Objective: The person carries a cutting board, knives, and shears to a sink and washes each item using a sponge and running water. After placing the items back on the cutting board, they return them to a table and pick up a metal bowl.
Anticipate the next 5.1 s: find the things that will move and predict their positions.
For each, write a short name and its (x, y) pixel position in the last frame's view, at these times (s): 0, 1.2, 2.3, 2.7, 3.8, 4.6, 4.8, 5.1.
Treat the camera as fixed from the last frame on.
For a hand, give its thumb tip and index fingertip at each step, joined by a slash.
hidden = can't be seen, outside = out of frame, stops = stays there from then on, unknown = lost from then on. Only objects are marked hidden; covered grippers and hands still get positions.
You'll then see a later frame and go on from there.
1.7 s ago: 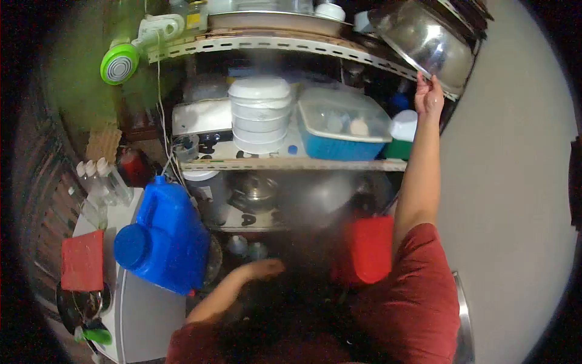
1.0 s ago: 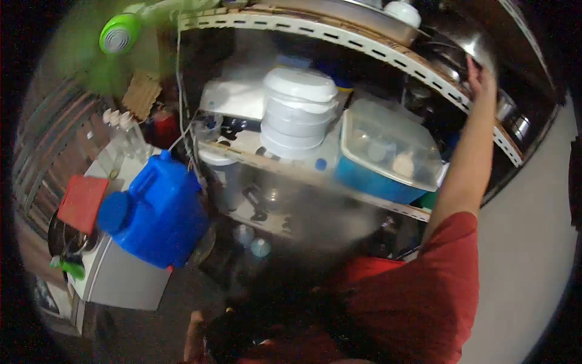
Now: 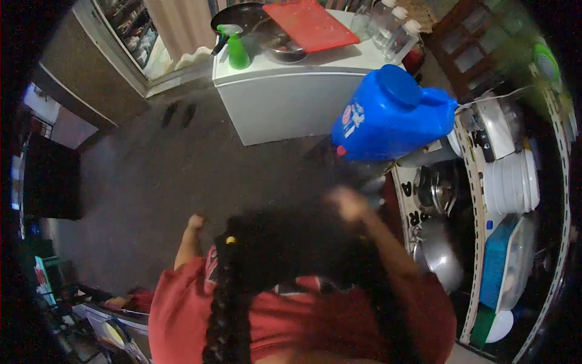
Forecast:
red cutting board: (310, 25) (310, 25) (310, 25) (310, 25) (310, 25) (296, 6) outside (260, 1)
left hand: (204, 218)/(205, 217) (128, 30)/(128, 20) (156, 15)/outside (169, 7)/outside outside outside/(248, 2) outside outside
right hand: (339, 202)/(331, 195) outside unknown

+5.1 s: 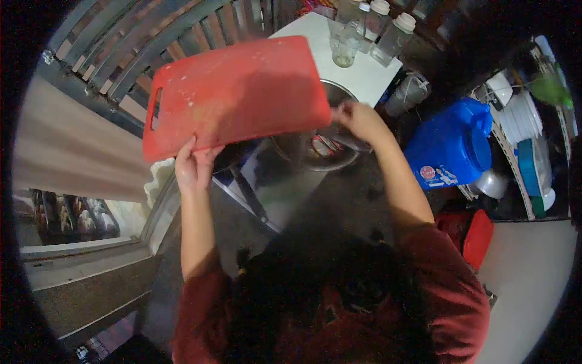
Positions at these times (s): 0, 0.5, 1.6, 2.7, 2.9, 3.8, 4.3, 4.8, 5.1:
red cutting board: (236, 96) (201, 120) (201, 127) (199, 127) (215, 126) outside outside outside outside
steel kitchen knife: (344, 139) (392, 127) outside stops
steel santoku knife: (303, 150) (303, 150) (308, 138) (370, 158) (402, 244) outside outside outside outside
red and black kitchen shears: (324, 146) (324, 146) hidden (359, 142) (391, 233) hidden hidden hidden outside
left hand: (192, 136)/(197, 122) (171, 167)/(174, 155) (179, 174)/(175, 157) (170, 185)/(161, 161) (164, 201)/(160, 164) outside/(465, 354) (449, 363)/outside outside (431, 361)/(432, 360)
right hand: (334, 114)/(343, 109) (409, 143)/(410, 128) (310, 125)/(321, 127) (359, 139)/(356, 133) (394, 233)/(392, 224) outside outside outside outside

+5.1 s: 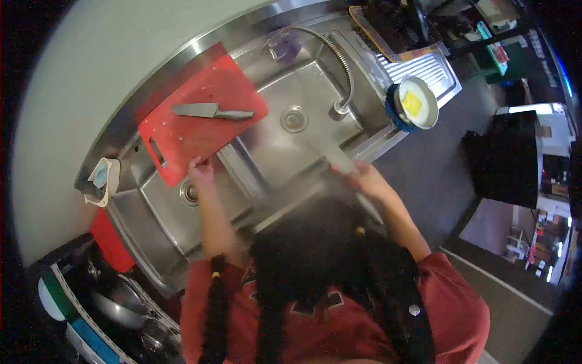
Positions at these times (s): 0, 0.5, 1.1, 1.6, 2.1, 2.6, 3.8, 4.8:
steel santoku knife: (349, 175) (369, 115) (323, 85) (324, 90) (311, 126) (312, 127) (305, 141) (308, 135)
red and black kitchen shears: (339, 169) (359, 119) (321, 97) (328, 100) stops
yellow and green sponge: (412, 103) (412, 103) (412, 103) (412, 103) (412, 103) (414, 92) (327, 103) (323, 106)
left hand: (197, 156)/(193, 149) (260, 119)/(254, 121) (268, 57)/(267, 57) (321, 113)/(326, 116) (315, 129)/(311, 124) (313, 137)/(310, 129) (303, 156)/(304, 142) (309, 155)/(297, 131)
right hand: (350, 175)/(342, 168) (370, 115)/(367, 112) (330, 92)/(331, 89) (333, 93)/(336, 92) (362, 90)/(361, 85) (413, 92)/(416, 82) (326, 108)/(325, 100) (325, 110)/(324, 108)

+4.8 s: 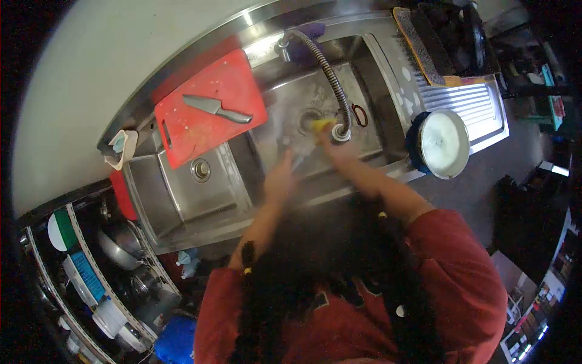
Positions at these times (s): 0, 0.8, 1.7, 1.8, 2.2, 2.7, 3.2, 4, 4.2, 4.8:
steel kitchen knife: (217, 108) (217, 108) (217, 108) (217, 108) (217, 108) (219, 108) (253, 123) (304, 151) (315, 157) (316, 154)
steel santoku knife: (300, 153) (283, 136) (277, 141) stops
yellow and green sponge: (322, 126) (285, 167) (319, 151) (325, 141) (331, 142) (446, 142) (392, 130) (309, 150) (348, 120) (319, 152)
left hand: (294, 176)/(288, 148) (275, 143)/(290, 143) (278, 151)/(273, 151) (282, 160)/(278, 159) (266, 153)/(262, 150) (242, 104)/(231, 118) (267, 137)/(263, 135) (305, 165)/(302, 165) (306, 175)/(304, 167) (310, 165)/(309, 157)
right hand: (319, 133)/(322, 129) (290, 171)/(287, 166) (317, 141)/(318, 141) (323, 137)/(326, 136) (326, 134)/(330, 128) (451, 148)/(453, 134) (397, 134)/(399, 121) (312, 149)/(315, 142) (344, 120)/(347, 121) (334, 150)/(335, 147)

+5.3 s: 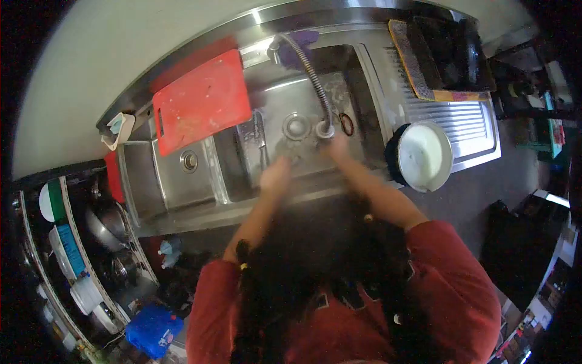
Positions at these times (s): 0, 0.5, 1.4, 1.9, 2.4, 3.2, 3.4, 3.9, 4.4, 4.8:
steel kitchen knife: (291, 152) (299, 137) (296, 133) (251, 141) (249, 147) (250, 141) stops
red and black kitchen shears: (340, 117) (340, 117) (340, 117) (340, 117) (340, 117) (340, 120) (329, 128) (285, 139) (259, 153) (261, 150)
yellow and green sponge: (323, 143) hidden hidden (301, 150) (332, 143) (415, 152) (421, 149) (360, 133) (270, 150) (289, 129)
left hand: (283, 168)/(286, 160) (297, 156)/(295, 155) (295, 143)/(300, 139) (259, 142)/(260, 151) (257, 167)/(255, 165) (348, 114)/(338, 112) (335, 124)/(327, 124) (293, 144)/(281, 147) (274, 164)/(263, 153) (268, 155)/(260, 144)
right hand: (320, 141)/(324, 133) (318, 140)/(323, 134) (296, 144)/(301, 143) (291, 148)/(297, 143) (332, 146)/(335, 134) (419, 160)/(417, 143) (423, 155)/(424, 140) (373, 127)/(359, 124) (277, 156)/(276, 147) (298, 135)/(296, 128)

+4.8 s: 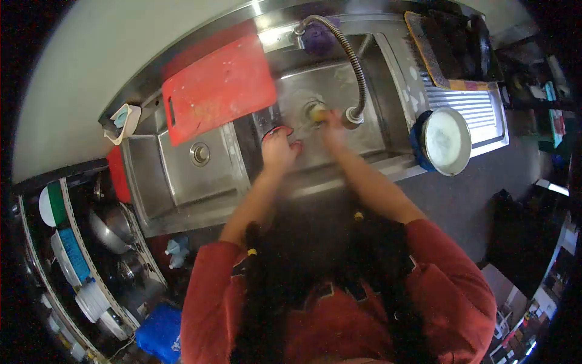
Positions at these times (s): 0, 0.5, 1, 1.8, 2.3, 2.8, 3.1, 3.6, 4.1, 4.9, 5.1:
red cutting board: (219, 88) (219, 88) (219, 88) (219, 88) (219, 88) (224, 92) (234, 103) (281, 127) (284, 121) stops
red and black kitchen shears: (287, 136) (294, 140) (297, 149) (267, 140) (272, 142) (272, 142) (272, 142) hidden hidden hidden hidden
yellow and green sponge: (316, 114) (302, 127) (305, 133) (333, 140) (338, 130) (328, 124) (312, 115) (343, 135) (313, 122) (291, 142) (277, 143)
left hand: (298, 140)/(288, 128) (292, 121)/(298, 145) (296, 127)/(311, 135) (274, 139)/(270, 142) (221, 121)/(222, 120) (175, 114)/(180, 115) (192, 131)/(192, 128) (254, 134)/(251, 127) (250, 132)/(237, 120) (247, 129)/(228, 106) (247, 130)/(222, 110)
right hand: (326, 120)/(324, 113) (311, 135)/(307, 125) (312, 134)/(313, 123) (335, 137)/(339, 133) (341, 119)/(335, 115) (331, 110)/(325, 108) (318, 105)/(308, 105) (348, 115)/(346, 116) (317, 115)/(311, 117) (292, 142)/(292, 142) (284, 145)/(283, 144)

